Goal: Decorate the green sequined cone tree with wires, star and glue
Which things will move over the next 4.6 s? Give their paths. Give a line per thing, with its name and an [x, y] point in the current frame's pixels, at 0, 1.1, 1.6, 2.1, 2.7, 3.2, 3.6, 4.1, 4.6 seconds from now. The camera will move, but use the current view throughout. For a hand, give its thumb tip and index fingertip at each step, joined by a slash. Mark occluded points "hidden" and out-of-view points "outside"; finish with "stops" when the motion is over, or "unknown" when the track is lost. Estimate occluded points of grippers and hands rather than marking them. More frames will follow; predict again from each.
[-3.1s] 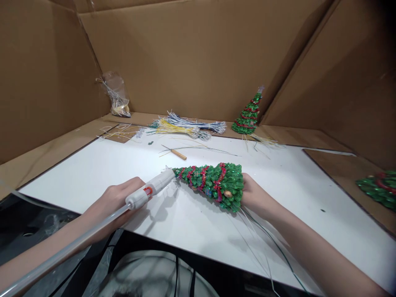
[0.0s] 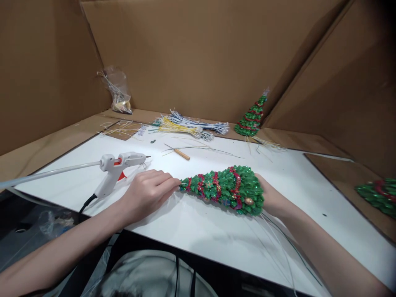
left hand: [175, 186]/[177, 186] [180, 180]/[180, 184] [180, 182]/[179, 186] [168, 192]/[183, 188] [169, 197]/[183, 189] [169, 198]/[185, 188] [170, 198]/[187, 187] [170, 199]/[186, 188] [169, 199]/[185, 189]
right hand: [231, 203]/[231, 197] [228, 195]/[225, 189] [228, 195]/[225, 185] [228, 191]/[230, 188] [228, 191]/[235, 193] [228, 193]/[227, 186] [229, 192]/[233, 193] [228, 192]/[230, 190] [232, 196]/[233, 192]

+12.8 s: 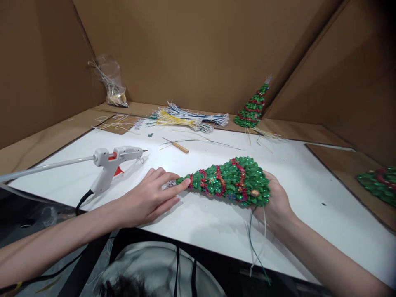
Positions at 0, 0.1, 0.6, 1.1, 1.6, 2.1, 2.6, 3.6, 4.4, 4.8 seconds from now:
long thin green wire: [204, 140] [204, 140] [204, 140] [204, 140] [204, 140] [204, 140] [204, 140] [204, 140] [207, 141] [238, 124]
left hand: [176, 196]/[191, 183] [175, 196]/[191, 183] [174, 196]/[188, 178] [173, 197]/[189, 184] [174, 197]/[190, 185] [174, 198]/[190, 185] [174, 197]/[192, 184] [168, 185]/[174, 185] [167, 185]/[170, 189] [170, 178]/[178, 177]
right hand: [245, 180]/[245, 175] [245, 181]/[246, 173] [244, 184]/[243, 179] [244, 183]/[246, 186] [241, 187]/[237, 184] [245, 181]/[242, 180] [246, 183]/[244, 179] [253, 168]/[260, 177] [239, 149]/[238, 151] [271, 129]/[268, 133]

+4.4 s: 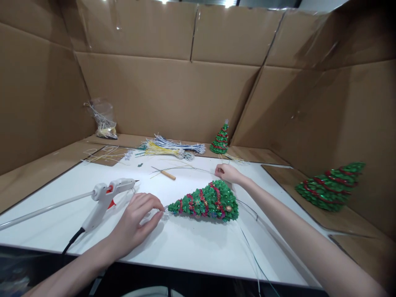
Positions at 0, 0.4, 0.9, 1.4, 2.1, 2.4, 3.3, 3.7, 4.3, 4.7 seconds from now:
long thin green wire: [191, 167] [212, 153] [236, 158] [222, 174] [223, 174] [228, 156] [99, 168] [105, 185] [93, 228] [104, 234]
left hand: [160, 211]/[163, 214] [163, 204]/[170, 202] [207, 170]/[206, 156] [199, 175]/[198, 186] [200, 179]/[199, 192] [188, 171]/[187, 184] [163, 167]/[172, 188] [172, 190]/[167, 207] [169, 199]/[171, 212] [173, 213]/[174, 213]
right hand: [217, 173]/[217, 174] [235, 157]/[234, 160] [232, 153]/[229, 160] [224, 174]/[221, 177] [237, 168]/[226, 177] [278, 151]/[266, 138] [234, 220]/[215, 181] [232, 218]/[218, 178] [225, 199]/[206, 179] [235, 215]/[212, 180]

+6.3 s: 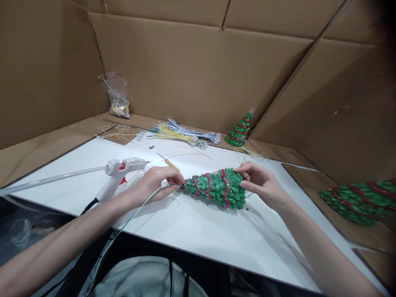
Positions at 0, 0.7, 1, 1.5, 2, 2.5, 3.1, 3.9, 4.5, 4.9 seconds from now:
long thin green wire: [127, 223] [132, 220] [134, 218] [138, 216] [136, 218] [137, 221] [127, 222] [121, 218] [121, 219] [115, 219]
left hand: [178, 185]/[182, 187] [179, 183]/[181, 185] [180, 182]/[179, 184] [181, 184]/[180, 186] [182, 186]/[181, 189] [179, 184]/[175, 188] [178, 184]/[175, 186] [179, 184]/[173, 188] [179, 184]/[173, 188] [179, 185]/[177, 190]
right hand: [239, 182]/[235, 174] [242, 190]/[255, 200] [245, 192]/[250, 206] [249, 185]/[239, 199] [233, 179]/[232, 187] [234, 190]/[237, 200] [229, 199]/[224, 200] [227, 199]/[223, 199] [225, 200]/[219, 197] [225, 199]/[219, 197]

